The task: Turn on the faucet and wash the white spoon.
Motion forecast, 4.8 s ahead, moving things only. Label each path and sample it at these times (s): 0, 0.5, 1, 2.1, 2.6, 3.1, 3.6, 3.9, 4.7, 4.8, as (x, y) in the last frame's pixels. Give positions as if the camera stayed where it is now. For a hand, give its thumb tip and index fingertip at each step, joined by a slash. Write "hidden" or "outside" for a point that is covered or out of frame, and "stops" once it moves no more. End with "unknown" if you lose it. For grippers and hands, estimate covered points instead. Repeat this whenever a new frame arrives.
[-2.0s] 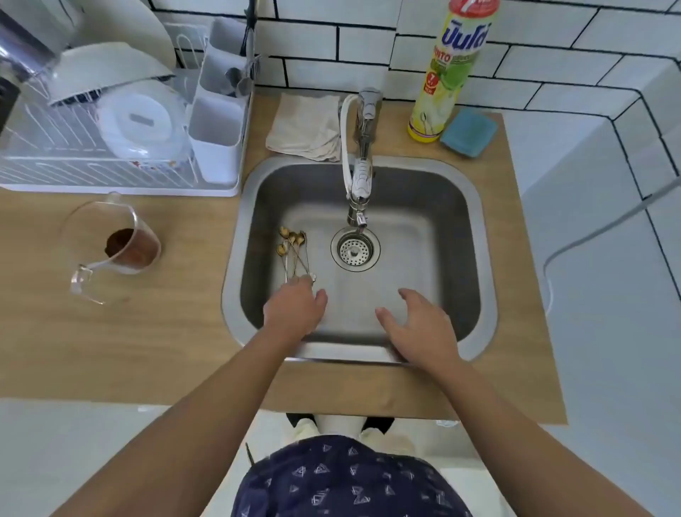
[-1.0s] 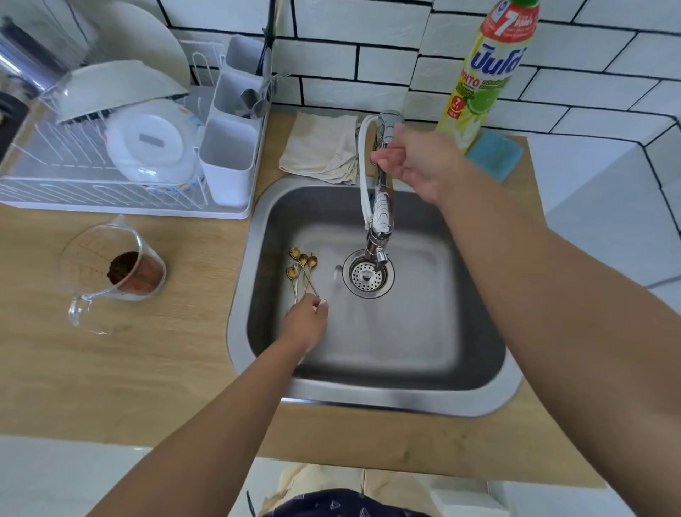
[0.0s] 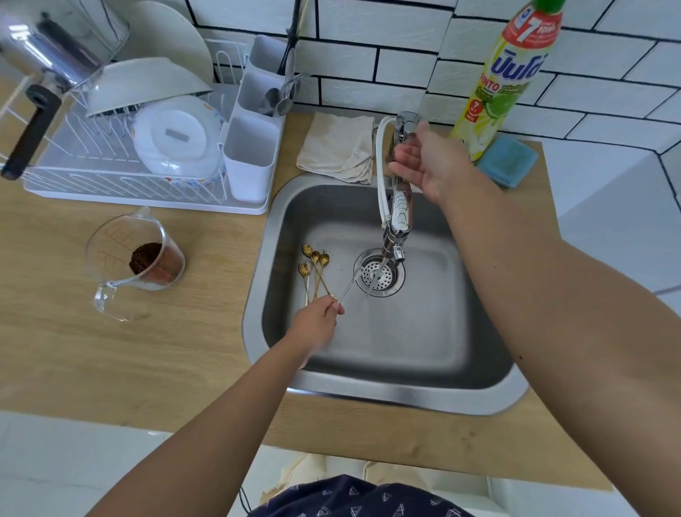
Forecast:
long white spoon: (342, 297) (357, 303) (361, 301) (358, 296) (357, 298) (358, 300) (354, 303) (347, 302) (417, 277) (427, 275)
left hand: (332, 301)/(342, 310) (347, 308)/(356, 322) (352, 306)/(361, 320) (356, 292)/(355, 316) (355, 298)/(351, 315) (352, 295)/(350, 319) (355, 298)/(352, 314) (347, 297)/(348, 317) (387, 273)/(390, 287) (391, 270)/(402, 277)
right hand: (422, 126)/(408, 143) (356, 290)/(374, 277) (372, 277)/(373, 270) (371, 279)/(367, 269) (372, 276)/(367, 270) (381, 271)/(368, 275) (374, 273)/(371, 270) (362, 278)/(359, 275) (453, 267)/(447, 267) (464, 265)/(458, 265)

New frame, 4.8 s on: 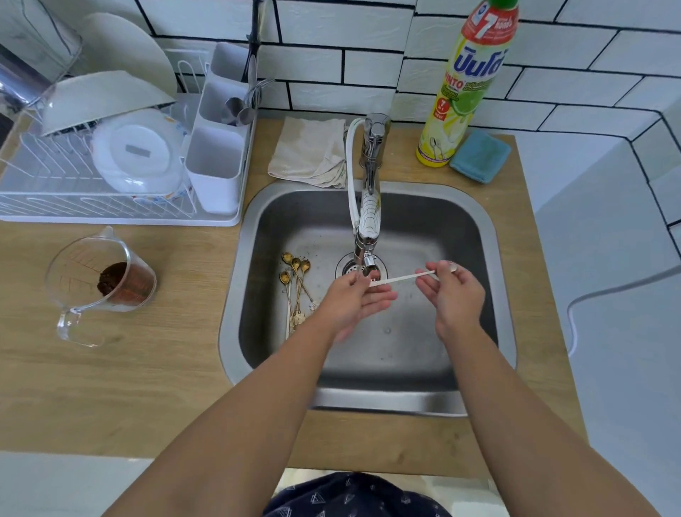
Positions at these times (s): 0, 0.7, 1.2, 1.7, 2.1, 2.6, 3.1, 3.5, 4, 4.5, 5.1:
long white spoon: (406, 277) (339, 300) (338, 302) (341, 297) (336, 303) (325, 300) (329, 296) (373, 285) (402, 274) (398, 274) (381, 279)
left hand: (369, 275)/(381, 280) (330, 301)/(336, 319) (330, 303)/(334, 323) (333, 297)/(335, 316) (327, 303)/(325, 320) (308, 304)/(307, 323) (320, 296)/(323, 312) (337, 296)/(350, 296) (370, 279)/(368, 287) (367, 288)/(367, 283) (356, 290)/(358, 298)
right hand: (442, 265)/(436, 265) (348, 284)/(349, 284) (334, 293)/(333, 297) (335, 293)/(332, 297) (338, 288)/(345, 283) (349, 273)/(343, 276) (358, 269)/(346, 270) (414, 265)/(410, 264) (433, 264)/(432, 263) (420, 260)/(425, 256) (394, 262)/(395, 264)

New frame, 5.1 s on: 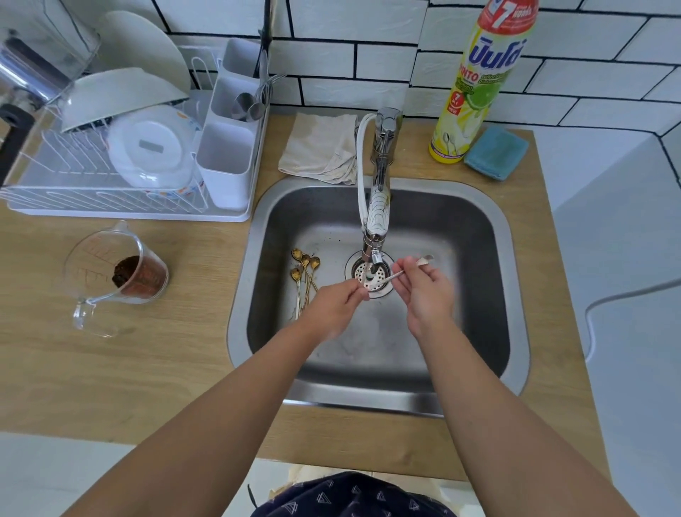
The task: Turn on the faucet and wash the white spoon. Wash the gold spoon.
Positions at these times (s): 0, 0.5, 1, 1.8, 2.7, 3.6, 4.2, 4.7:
long white spoon: (390, 277) (351, 302) (336, 298) (338, 300) (411, 287) (404, 298) (378, 296) (385, 289)
small gold spoon: (310, 284) (310, 284) (310, 284) (310, 284) (308, 280) (346, 294) (347, 298) (359, 300)
left hand: (364, 287)/(367, 296) (340, 306)/(340, 321) (323, 300)/(324, 315) (328, 303)/(324, 328) (314, 284)/(309, 280) (340, 296)/(348, 301) (347, 299)/(346, 302) (357, 305)/(353, 307)
right hand: (404, 260)/(405, 262) (355, 286)/(363, 281) (361, 273)/(356, 272) (369, 267)/(356, 267) (405, 272)/(397, 267) (381, 278)/(386, 280) (360, 272)/(356, 274) (377, 268)/(363, 280)

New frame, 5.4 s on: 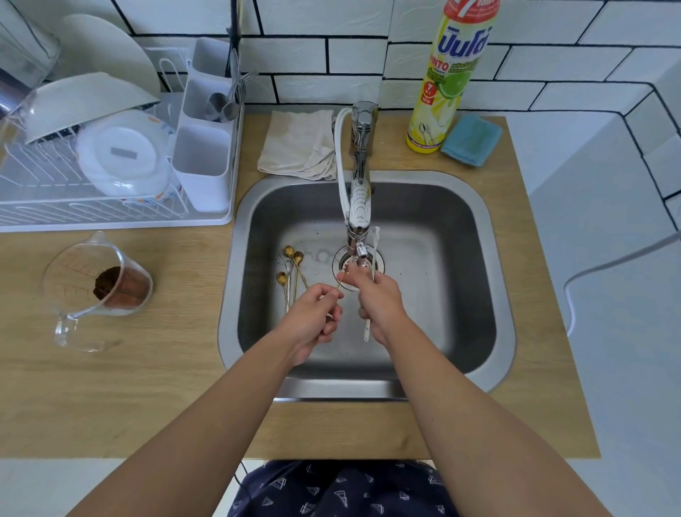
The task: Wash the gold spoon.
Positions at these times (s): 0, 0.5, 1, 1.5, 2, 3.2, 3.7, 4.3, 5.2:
long white spoon: (371, 285) (372, 284) (374, 281) (367, 285) (372, 280) (430, 281) (413, 278) (367, 301) (367, 291)
small gold spoon: (336, 291) (341, 291) (340, 297) (341, 297) (334, 294) (380, 275) (381, 266) (350, 278) (340, 285)
left hand: (335, 293)/(342, 298) (338, 292)/(344, 293) (337, 297)/(340, 311) (337, 299)/(338, 315) (333, 296)/(334, 304) (357, 280)/(368, 277) (356, 280)/(359, 284) (335, 297)/(338, 298) (339, 288)/(347, 299)
right hand: (354, 263)/(345, 274) (361, 264)/(342, 276) (349, 261)/(351, 271) (358, 265)/(342, 276) (352, 266)/(346, 271) (416, 260)/(412, 262) (383, 263)/(385, 263) (337, 291)/(339, 290) (337, 278)/(335, 284)

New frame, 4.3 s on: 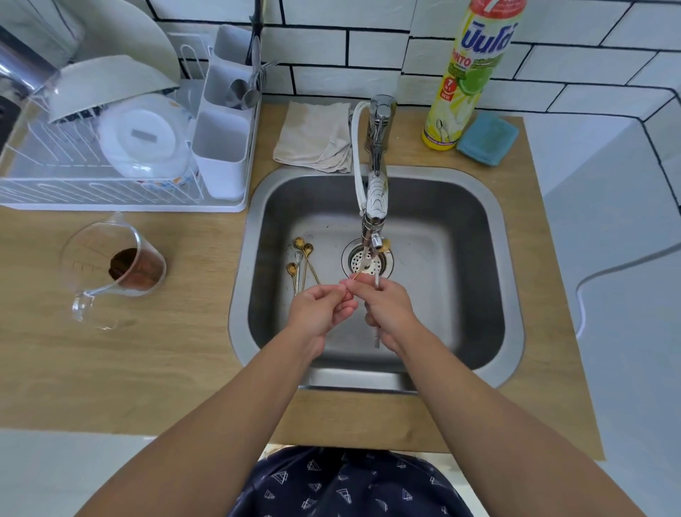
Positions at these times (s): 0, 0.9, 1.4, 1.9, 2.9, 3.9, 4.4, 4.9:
long white spoon: (377, 294) (377, 284) (387, 287) (366, 294) (365, 282) (406, 273) (418, 267) (419, 278)
small gold spoon: (361, 271) (350, 277) (349, 283) (343, 286) (319, 282) (377, 264) (412, 265) (415, 275)
left hand: (345, 289)/(347, 290) (349, 280)/(356, 291) (342, 290)/(341, 299) (340, 284)/(346, 301) (297, 287)/(301, 300) (361, 284)/(373, 286) (352, 272)/(346, 292) (317, 267)/(302, 264)
right hand: (347, 283)/(349, 282) (348, 270)/(346, 276) (359, 269)/(356, 270) (340, 277)/(340, 278) (351, 259)/(342, 254) (387, 257)/(376, 263) (408, 253)/(398, 263) (411, 261)/(397, 264)

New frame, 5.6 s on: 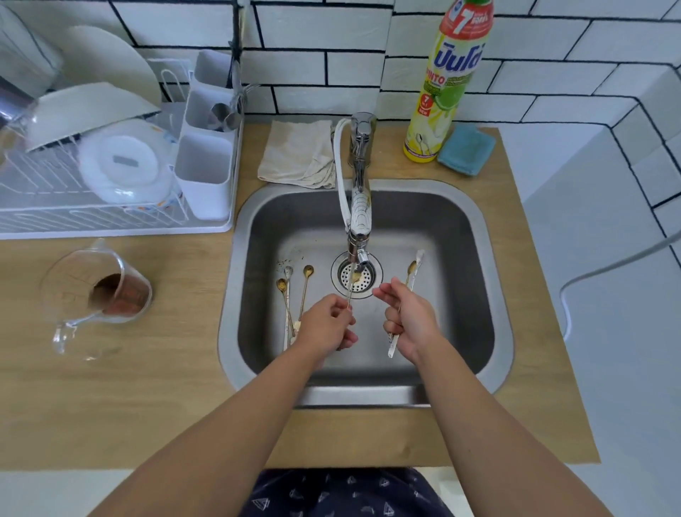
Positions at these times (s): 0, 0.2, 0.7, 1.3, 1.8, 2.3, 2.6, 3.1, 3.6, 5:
long white spoon: (405, 303) (400, 291) (384, 293) (370, 292) (364, 295) (366, 290) (374, 289) (371, 287) (368, 292) (385, 284)
small gold spoon: (402, 301) (397, 292) (382, 291) (369, 288) (362, 295) (366, 287) (371, 288) (369, 286) (367, 290) (380, 281)
left hand: (346, 310)/(350, 311) (343, 315)/(346, 315) (345, 315)/(352, 314) (336, 319)/(347, 320) (334, 317)/(344, 318) (339, 316)/(345, 318) (338, 306)/(348, 313) (334, 306)/(340, 315) (337, 311)/(343, 324) (341, 309)/(341, 315)
right hand: (391, 281)/(380, 290) (379, 277)/(376, 279) (361, 288)/(359, 281) (349, 281)/(343, 286) (336, 285)/(340, 276) (350, 272)/(342, 279) (347, 272)/(347, 280) (354, 270)/(342, 275) (342, 284)/(342, 279) (351, 275)/(348, 278)

